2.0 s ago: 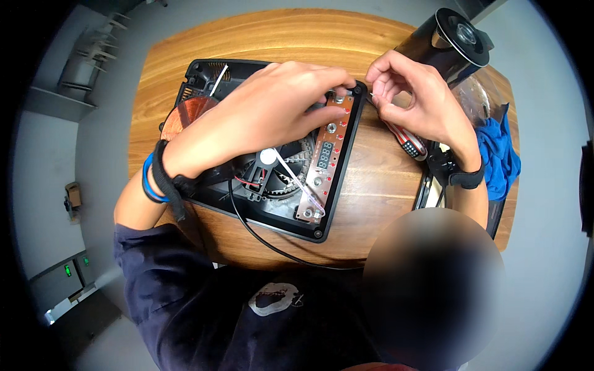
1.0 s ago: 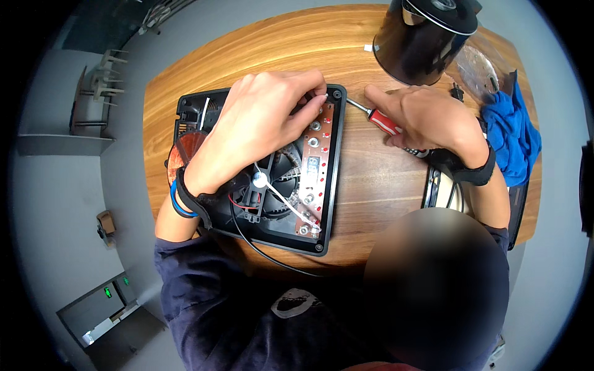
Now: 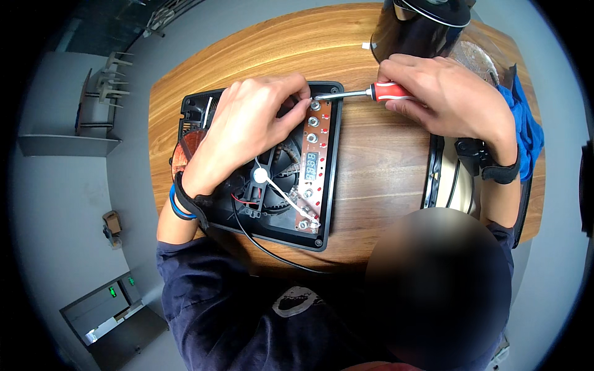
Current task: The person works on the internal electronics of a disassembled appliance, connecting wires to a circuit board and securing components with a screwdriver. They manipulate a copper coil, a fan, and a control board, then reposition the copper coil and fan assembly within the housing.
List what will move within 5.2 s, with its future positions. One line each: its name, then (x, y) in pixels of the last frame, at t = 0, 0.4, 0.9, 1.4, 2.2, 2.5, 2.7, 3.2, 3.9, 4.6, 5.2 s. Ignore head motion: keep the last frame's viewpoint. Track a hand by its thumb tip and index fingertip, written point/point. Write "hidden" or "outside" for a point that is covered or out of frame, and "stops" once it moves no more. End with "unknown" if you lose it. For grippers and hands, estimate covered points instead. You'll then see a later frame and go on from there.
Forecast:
red and white handled screwdriver: (388, 92) (388, 90) (385, 90) (381, 85) (386, 87) (387, 86) (389, 84) (404, 84) (403, 91) (351, 81) (340, 79)
left hand: (304, 103)/(299, 97) (306, 103)/(299, 98) (305, 104)/(298, 99) (302, 102)/(297, 96) (308, 106)/(304, 97) (305, 104)/(302, 95) (304, 109)/(305, 98) (320, 153)/(329, 122) (324, 157)/(333, 123) (321, 156)/(336, 121) (317, 167)/(335, 126)
right hand: (394, 103)/(393, 80) (392, 102)/(393, 81) (394, 100)/(390, 77) (387, 95)/(389, 81) (390, 98)/(387, 77) (389, 97)/(388, 76) (391, 94)/(389, 74) (405, 96)/(402, 72) (409, 100)/(401, 79) (380, 74)/(347, 64) (364, 74)/(342, 63)

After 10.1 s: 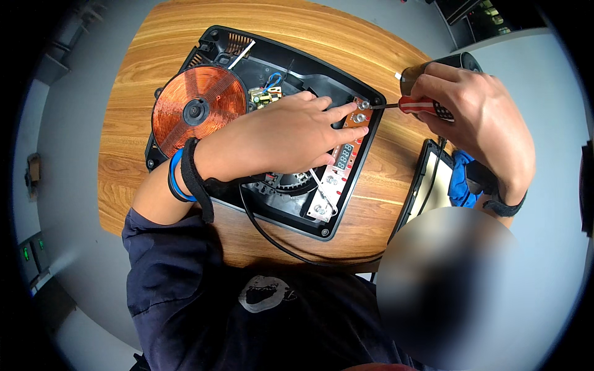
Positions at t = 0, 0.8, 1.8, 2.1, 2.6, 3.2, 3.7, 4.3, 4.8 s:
red and white handled screwdriver: (414, 105) (396, 81) (402, 90) (409, 98) (405, 90) (412, 89) (409, 68) (413, 76) (413, 83)
left hand: (329, 157)/(366, 128) (320, 164)/(356, 141) (307, 181)/(328, 155) (299, 214)/(330, 156) (269, 217)/(328, 156) unknown
right hand: (424, 109)/(428, 96) (407, 78)/(397, 57) (410, 89)/(402, 77) (410, 88)/(426, 73) (421, 84)/(422, 53) (426, 94)/(423, 53) (425, 67)/(420, 44) (441, 83)/(433, 58) (444, 94)/(433, 65)

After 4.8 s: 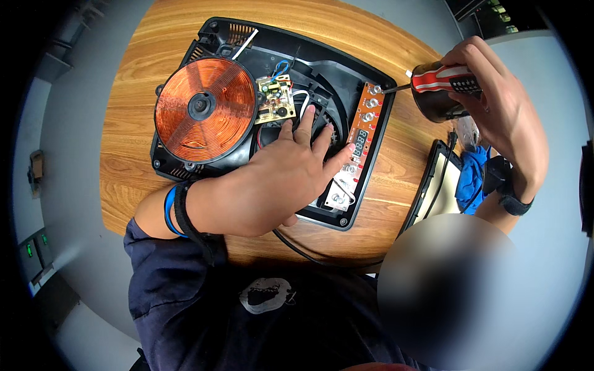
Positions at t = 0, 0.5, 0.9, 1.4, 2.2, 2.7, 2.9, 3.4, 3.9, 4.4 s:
red and white handled screwdriver: (428, 82) (435, 79) (444, 90) (423, 104) (405, 113) stops
left hand: (285, 209)/(345, 145) (286, 208)/(346, 145) (285, 210)/(350, 147) (298, 201)/(349, 157) (363, 106)/(374, 86) (364, 103)/(370, 83) (360, 103)/(371, 82) (361, 104)/(373, 82) (318, 183)/(348, 108) (305, 189)/(338, 145)
right hand: (459, 95)/(449, 64) (466, 93)/(459, 62) (461, 111)/(469, 88) (435, 134)/(426, 114) (412, 150)/(408, 129) (412, 149)/(406, 127) (412, 149)/(406, 127) (413, 148)/(407, 127) (416, 150)/(409, 129) (418, 148)/(413, 129)

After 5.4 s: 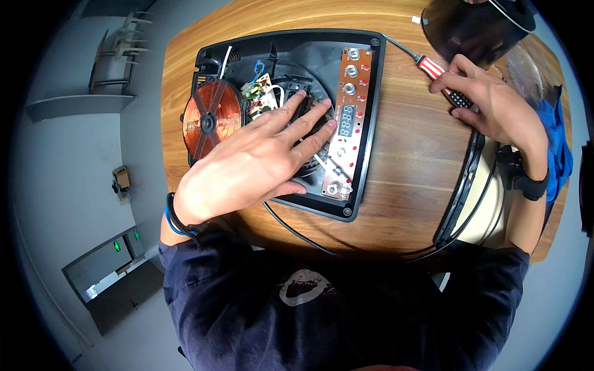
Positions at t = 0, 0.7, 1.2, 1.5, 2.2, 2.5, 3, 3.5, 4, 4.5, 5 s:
red and white handled screwdriver: (432, 70) (434, 69) (433, 68) (433, 66) (433, 67) (435, 67) (436, 67) (437, 68) (432, 75) (425, 85) (415, 100)
black plastic cooker housing: (285, 121) (292, 112) (293, 112) (292, 112) (297, 98) (297, 89) stops
round copper induction coil: (210, 122) (210, 122) (210, 122) (210, 122) (210, 122) (210, 122) (231, 113) (233, 118) (221, 119) (191, 152) (162, 139)
circuit board with aluminium heatsink: (259, 96) (259, 96) (259, 96) (259, 96) (259, 96) (259, 96) (259, 96) (259, 96) (259, 96) (259, 96) (270, 101)
left hand: (294, 188)/(332, 122) (289, 156)/(311, 114) (287, 166)/(313, 122) (297, 168)/(317, 126) (323, 144)/(335, 106) (324, 133)/(339, 74) (256, 142)/(257, 74) (244, 162)/(250, 78) (244, 154)/(241, 81) (247, 160)/(228, 99) (259, 160)/(181, 120)
right hand: (463, 114)/(443, 91) (462, 112)/(442, 87) (462, 110)/(441, 84) (462, 108)/(441, 84) (462, 107)/(442, 84) (463, 108)/(443, 85) (463, 110)/(444, 86) (465, 110)/(450, 81) (366, 111)/(331, 73) (271, 129)/(219, 57) (305, 111)/(285, 25)

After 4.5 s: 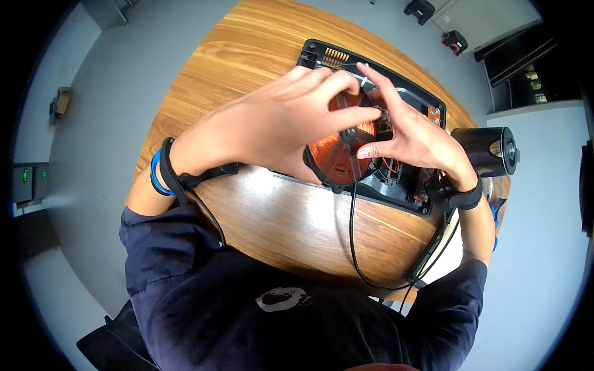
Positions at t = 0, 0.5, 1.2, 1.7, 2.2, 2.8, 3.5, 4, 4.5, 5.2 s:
round copper induction coil: (343, 137) (435, 141) (431, 206) (430, 214) (426, 214) (419, 192) (418, 185) (417, 178) (413, 171) (402, 183)
circuit board with aluminium heatsink: (381, 119) (382, 132) (384, 152) (386, 150) (377, 145) (352, 131) (325, 118) (352, 126) (338, 128) (338, 119)
left hand: (317, 168)/(376, 118) (364, 179)/(457, 150) (348, 129)/(392, 127) (335, 129)/(391, 127) (336, 118)/(376, 117) (296, 108)/(351, 101) (280, 97)/(331, 94) (296, 101)/(351, 86) (309, 171)/(363, 113) (290, 125)/(349, 88)
right hand: (358, 156)/(357, 69) (408, 164)/(432, 109) (438, 194)/(451, 190) (436, 210)/(449, 203) (433, 206)/(437, 199) (427, 170)/(418, 159) (409, 148)/(384, 133) (441, 154)/(430, 134) (426, 122)/(406, 100) (408, 128)/(385, 122)

